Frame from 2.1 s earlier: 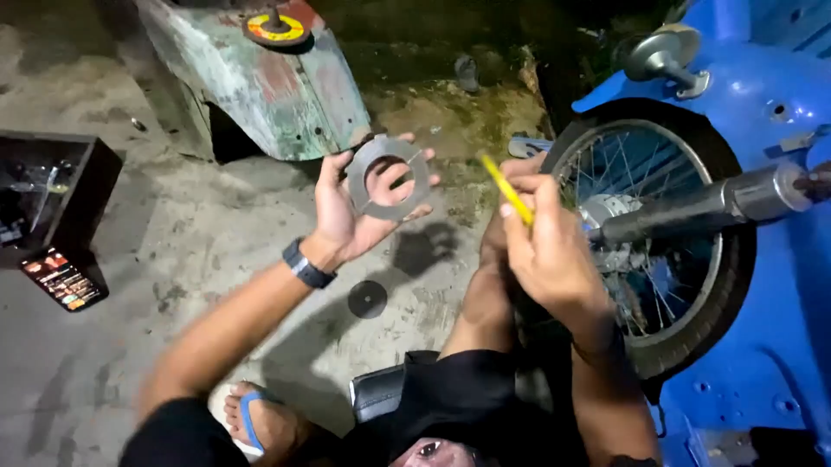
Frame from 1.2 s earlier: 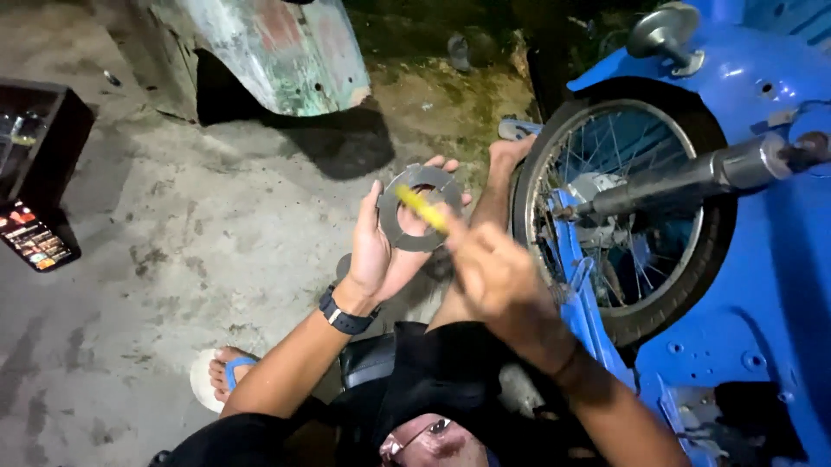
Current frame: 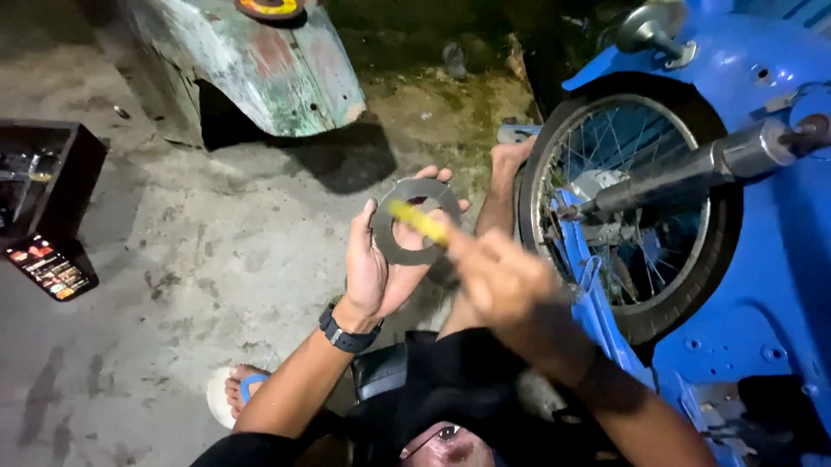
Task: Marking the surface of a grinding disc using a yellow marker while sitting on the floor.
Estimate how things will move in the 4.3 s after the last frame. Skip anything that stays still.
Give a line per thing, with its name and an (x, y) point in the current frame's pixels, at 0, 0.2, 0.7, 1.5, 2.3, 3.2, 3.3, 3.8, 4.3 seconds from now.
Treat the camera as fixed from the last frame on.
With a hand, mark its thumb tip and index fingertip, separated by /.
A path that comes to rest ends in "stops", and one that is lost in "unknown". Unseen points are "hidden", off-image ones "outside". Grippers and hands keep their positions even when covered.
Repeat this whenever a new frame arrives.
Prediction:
flat grey metal ring: (415, 221) (416, 221) (417, 233) (418, 240) (394, 221) (378, 215) (378, 211) (369, 208) (368, 211)
yellow marker-like brush: (422, 223) (404, 249) (424, 260) (446, 226) (450, 236) (437, 272) (446, 239) (445, 237) (438, 245)
left hand: (370, 201)/(430, 168) (369, 196)/(434, 170) (325, 189)/(445, 194) (323, 193)/(454, 199) (339, 183)/(413, 170) (327, 185)/(389, 163) (327, 184)/(385, 157) (310, 187)/(366, 151) (310, 193)/(362, 156)
right hand: (465, 252)/(448, 229) (440, 277)/(426, 260) (459, 278)/(430, 248) (483, 255)/(458, 218) (492, 276)/(465, 237) (469, 295)/(444, 262) (482, 278)/(462, 237) (478, 276)/(463, 238) (480, 290)/(458, 256)

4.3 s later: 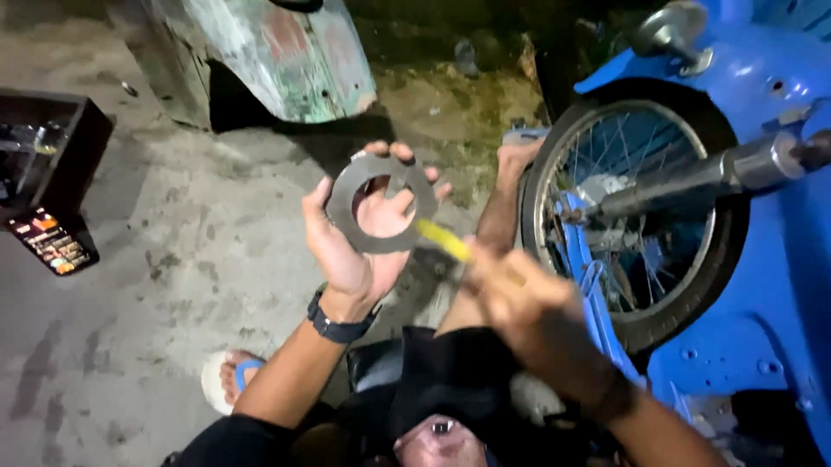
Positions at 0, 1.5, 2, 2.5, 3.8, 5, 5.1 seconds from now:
flat grey metal ring: (380, 202) (389, 207) (388, 206) (389, 202) (388, 203) (395, 192) (392, 193)
yellow marker-like brush: (447, 241) (442, 261) (449, 268) (445, 267) (442, 251) (432, 255) (449, 238)
left hand: (324, 181)/(377, 147) (334, 180)/(391, 152) (337, 172)/(400, 151) (338, 169)/(402, 147) (334, 176)/(398, 149) (329, 172)/(396, 132) (325, 179)/(393, 134)
right hand: (486, 288)/(467, 253) (475, 294)/(461, 263) (475, 293)/(460, 263) (476, 292)/(455, 258) (479, 282)/(464, 247) (471, 287)/(448, 254) (483, 272)/(467, 235)

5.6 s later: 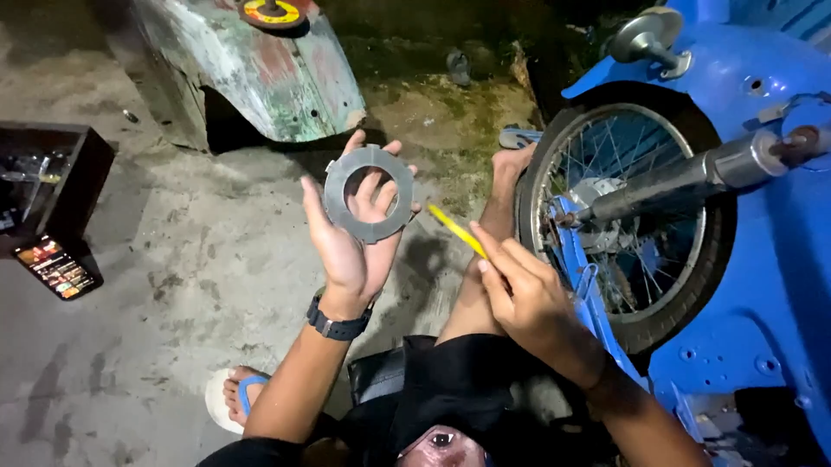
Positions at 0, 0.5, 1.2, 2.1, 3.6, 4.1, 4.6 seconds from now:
flat grey metal ring: (369, 193) (369, 209) (376, 214) (386, 222) (391, 221) (399, 231) (403, 245)
yellow marker-like brush: (461, 233) (430, 274) (447, 252) (443, 263) (465, 266) (479, 259) (460, 277)
left hand: (305, 179)/(358, 133) (304, 175)/(382, 157) (318, 175)/(393, 165) (336, 182)/(403, 174) (342, 195)/(401, 163) (349, 210)/(409, 176) (351, 230)/(413, 193)
right hand: (481, 268)/(471, 228) (470, 302)/(436, 268) (486, 285)/(465, 253) (483, 294)/(461, 257) (511, 282)/(474, 260) (528, 275)/(488, 248) (467, 270)/(499, 279)

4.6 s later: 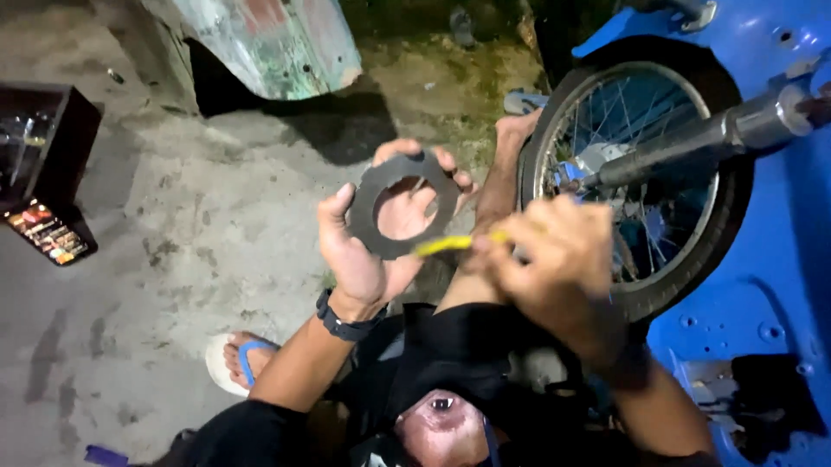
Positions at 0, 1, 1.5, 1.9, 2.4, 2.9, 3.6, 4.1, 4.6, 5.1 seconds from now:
flat grey metal ring: (403, 205) (402, 209) (403, 206) (414, 208) (441, 208) (364, 224) (314, 248) (310, 255) stops
yellow marker-like brush: (461, 243) (465, 238) (478, 226) (448, 242) (519, 192) (491, 215) (469, 237) (470, 233) (475, 223) (459, 210)
dark grey grinding disc: hidden hidden hidden hidden (360, 255) (360, 255) (360, 255) (363, 250) (358, 250) (364, 182)
left hand: (347, 188)/(413, 149) (345, 191)/(409, 144) (343, 188)/(401, 141) (355, 203)/(409, 155) (455, 225)/(484, 185) (372, 190)/(375, 200) (323, 238)/(311, 231) (360, 274)/(356, 234) (361, 246)/(352, 239) (333, 163)/(364, 157)
right hand: (468, 236)/(501, 245) (463, 234)/(510, 246) (483, 221)/(518, 224) (452, 236)/(486, 231) (515, 188)/(546, 187) (512, 216)/(521, 231) (490, 234)/(503, 247) (492, 229)/(503, 245) (496, 231)/(497, 234) (483, 228)/(464, 206)

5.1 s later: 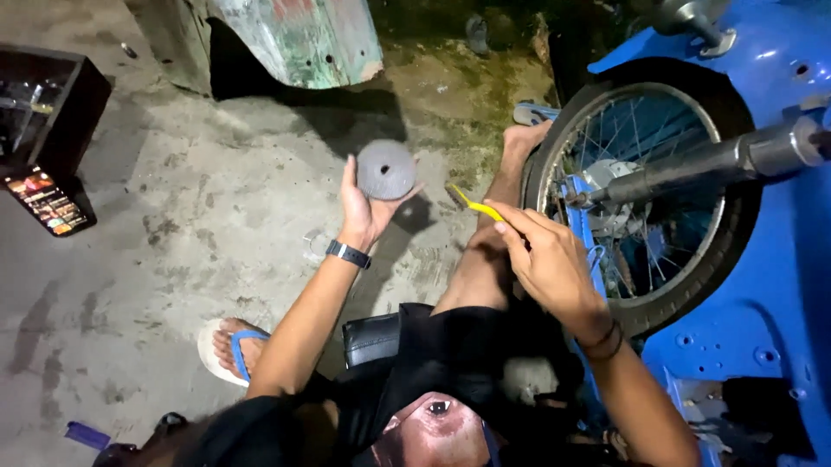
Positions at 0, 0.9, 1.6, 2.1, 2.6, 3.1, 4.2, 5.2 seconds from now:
yellow marker-like brush: (479, 206) (456, 224) (474, 210) (481, 200) (475, 181) (469, 195) (463, 189) (469, 194)
dark grey grinding disc: (386, 170) (418, 174) (417, 172) (409, 167) (395, 153) (394, 149) (425, 138) (427, 149)
left hand: (352, 149)/(383, 146) (364, 149)/(427, 117) (359, 145)/(423, 111) (354, 147)/(415, 108) (340, 141)/(401, 100) (339, 141)/(395, 104) (357, 127)/(415, 96) (359, 145)/(410, 108)
right hand: (501, 226)/(485, 203) (490, 263)/(490, 253) (503, 252)/(502, 237) (516, 241)/(517, 221) (507, 222)/(505, 198) (495, 230)/(497, 214) (483, 233)/(491, 216) (501, 227)/(503, 212)

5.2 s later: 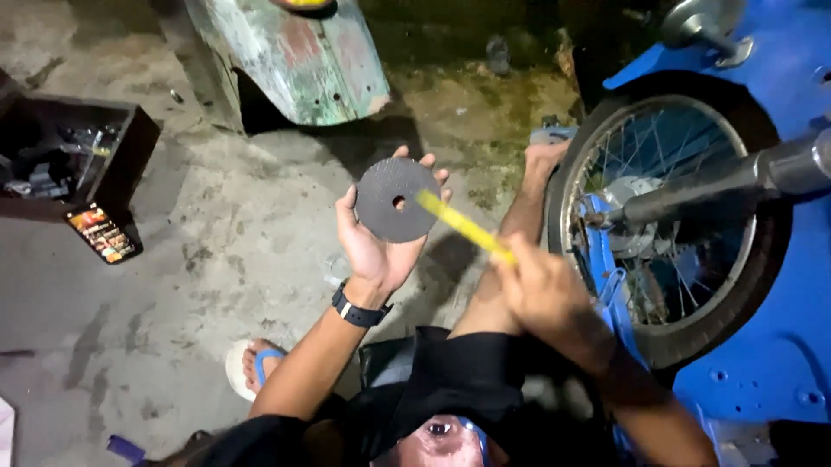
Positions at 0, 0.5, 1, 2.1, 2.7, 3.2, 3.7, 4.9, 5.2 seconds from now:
yellow marker-like brush: (466, 227) (453, 236) (449, 246) (460, 230) (470, 208) (466, 213) (461, 217) (456, 229) (438, 227)
dark grey grinding disc: (397, 200) (393, 201) (384, 198) (402, 200) (418, 206) stops
left hand: (352, 187)/(402, 147) (343, 188)/(397, 147) (332, 185)/(388, 142) (356, 182)/(412, 146) (371, 186)/(430, 151) (374, 189)/(436, 154) (377, 190)/(442, 157) (369, 187)/(437, 150) (372, 186)/(439, 149)
right hand: (501, 260)/(502, 244) (485, 277)/(493, 252) (481, 280)/(485, 269) (487, 266)/(492, 254) (495, 250)/(495, 231) (495, 251)/(496, 232) (497, 253)/(495, 237) (496, 268)/(493, 253) (476, 273)/(477, 262)

